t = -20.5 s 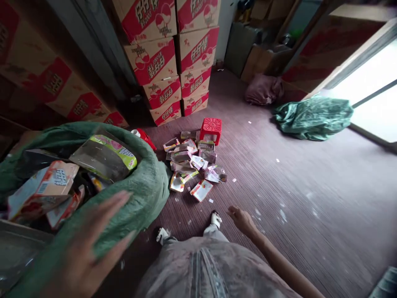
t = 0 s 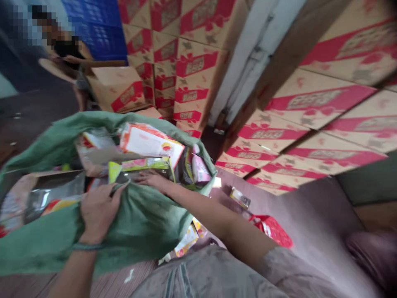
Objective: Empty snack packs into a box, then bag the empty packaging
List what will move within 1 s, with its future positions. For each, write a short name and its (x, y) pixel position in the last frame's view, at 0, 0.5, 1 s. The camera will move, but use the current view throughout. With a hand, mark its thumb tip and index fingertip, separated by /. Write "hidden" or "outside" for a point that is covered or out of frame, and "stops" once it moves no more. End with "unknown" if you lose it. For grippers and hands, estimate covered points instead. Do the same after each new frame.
large green woven sack: (109, 195) (150, 192) (195, 189)
empty yellow-green snack box with clear window: (141, 171) (148, 180) (148, 180)
right hand: (142, 189)/(136, 186) (252, 201)/(244, 199) (278, 228)/(272, 230)

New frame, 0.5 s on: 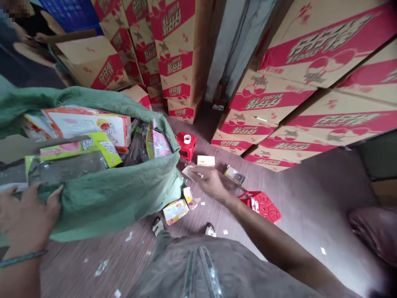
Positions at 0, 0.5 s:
large green woven sack: (79, 170) (119, 165)
right hand: (192, 174)/(188, 174) (248, 201)/(244, 203)

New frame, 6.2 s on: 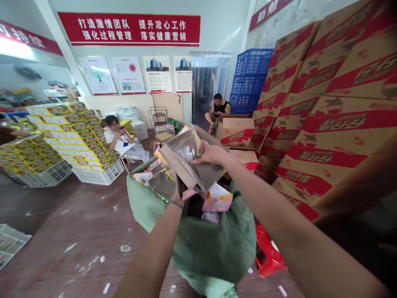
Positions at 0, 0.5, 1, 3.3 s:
bunch of empty snack display boxes: (189, 161) (203, 158) (193, 170) (194, 191)
right hand: (194, 162)/(204, 140) (199, 154)/(200, 136) (193, 169)/(198, 149) (204, 202)/(207, 190)

